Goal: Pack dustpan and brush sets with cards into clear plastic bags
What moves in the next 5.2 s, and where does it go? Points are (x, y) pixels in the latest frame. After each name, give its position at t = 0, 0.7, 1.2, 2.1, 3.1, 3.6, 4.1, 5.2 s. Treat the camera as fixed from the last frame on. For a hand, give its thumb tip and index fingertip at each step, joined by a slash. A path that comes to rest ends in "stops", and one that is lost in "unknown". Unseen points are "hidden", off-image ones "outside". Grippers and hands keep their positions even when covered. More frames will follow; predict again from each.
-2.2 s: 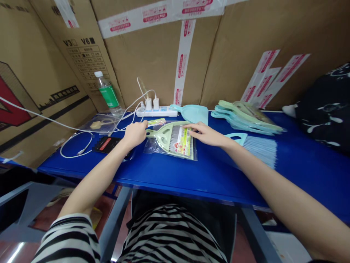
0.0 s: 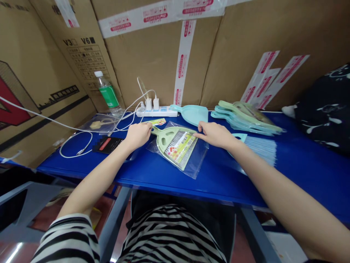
left hand: (148, 130)/(149, 131) (151, 129)/(152, 131) (186, 174)/(188, 160) (185, 169)/(184, 159) (185, 169)/(185, 156) (184, 167)/(184, 157) (183, 170)/(183, 161) (177, 171)/(184, 156)
right hand: (194, 135)/(198, 133) (192, 135)/(195, 139) (189, 135)/(196, 138) (191, 135)/(197, 138) (190, 137)/(194, 138) (191, 135)/(195, 138) (189, 137)/(195, 138) (204, 150)/(206, 145)

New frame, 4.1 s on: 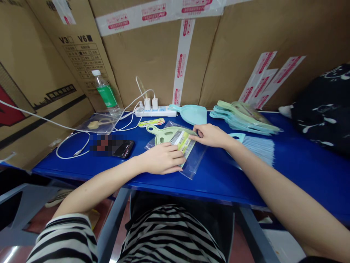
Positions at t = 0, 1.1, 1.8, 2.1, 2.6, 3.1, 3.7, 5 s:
green dustpan and brush set with card in clear bag: (176, 144) (179, 146) (182, 146) (183, 144) (184, 141) stops
left hand: (182, 170)/(182, 161) (176, 171)/(183, 156) (170, 168)/(183, 161) (170, 161)/(183, 158) (169, 156)/(182, 153) (171, 154)/(180, 152) (175, 164)/(177, 156) (169, 148)/(167, 149)
right hand: (188, 137)/(194, 138) (203, 150)/(205, 145) (188, 138)/(187, 136) (195, 139)/(192, 136) (196, 139)/(195, 136) (191, 143)/(196, 140) (187, 164)/(191, 156) (194, 154)/(200, 153)

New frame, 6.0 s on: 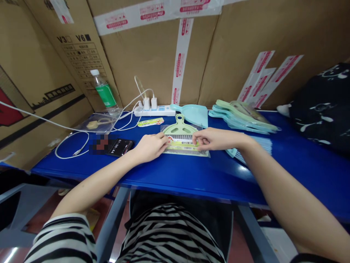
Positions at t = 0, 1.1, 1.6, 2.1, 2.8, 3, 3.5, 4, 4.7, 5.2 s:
right hand: (197, 150)/(196, 148) (194, 152)/(200, 149) (195, 152)/(201, 150) (195, 152)/(201, 150) (198, 150)/(201, 150) stops

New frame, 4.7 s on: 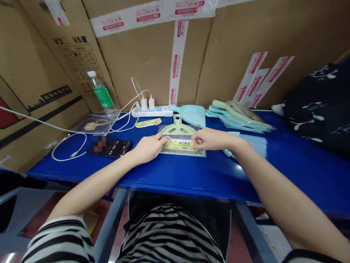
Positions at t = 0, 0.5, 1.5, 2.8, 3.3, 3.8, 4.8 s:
left hand: (161, 145)/(163, 144) (161, 145)/(163, 144) (162, 147)/(178, 146) (163, 147)/(177, 148) (159, 144)/(172, 147) (148, 141)/(161, 145) (157, 144)/(157, 146)
right hand: (194, 147)/(201, 147) (197, 147)/(200, 148) (194, 147)/(203, 146) (180, 145)/(183, 147) (188, 145)/(193, 141) (197, 146)/(199, 141) (200, 149)/(198, 144)

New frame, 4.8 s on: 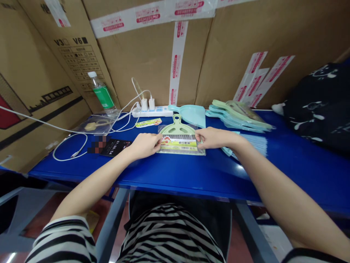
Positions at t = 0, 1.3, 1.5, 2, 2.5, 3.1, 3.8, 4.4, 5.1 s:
green dustpan and brush set with card in clear bag: (179, 139) (179, 138) (179, 138) (178, 139) (180, 141) (178, 138) (172, 134) (173, 137) (174, 137)
left hand: (158, 144)/(157, 146) (157, 144)/(157, 145) (157, 145)/(157, 146) (161, 147)/(158, 149) (162, 155)/(166, 156) (172, 159)/(171, 160) (173, 157)/(172, 158) (172, 162)/(174, 166) (167, 153)/(165, 148)
right hand: (200, 149)/(198, 143) (201, 148)/(199, 143) (201, 148)/(199, 143) (203, 146)/(200, 142) (205, 137)/(199, 138) (196, 125)/(193, 121) (177, 133)/(176, 126) (185, 126)/(188, 130) (187, 125)/(191, 132)

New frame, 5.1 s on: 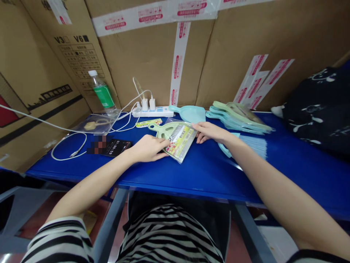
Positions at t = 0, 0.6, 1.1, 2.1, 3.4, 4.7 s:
left hand: (168, 154)/(165, 148) (169, 153)/(168, 149) (169, 157)/(178, 152) (168, 160)/(181, 153) (162, 157)/(168, 166) (159, 154)/(165, 158)
right hand: (187, 126)/(191, 133) (181, 140)/(183, 125) (180, 139)/(190, 127) (180, 136)/(188, 135) (190, 140)/(197, 140) (185, 130)/(182, 127)

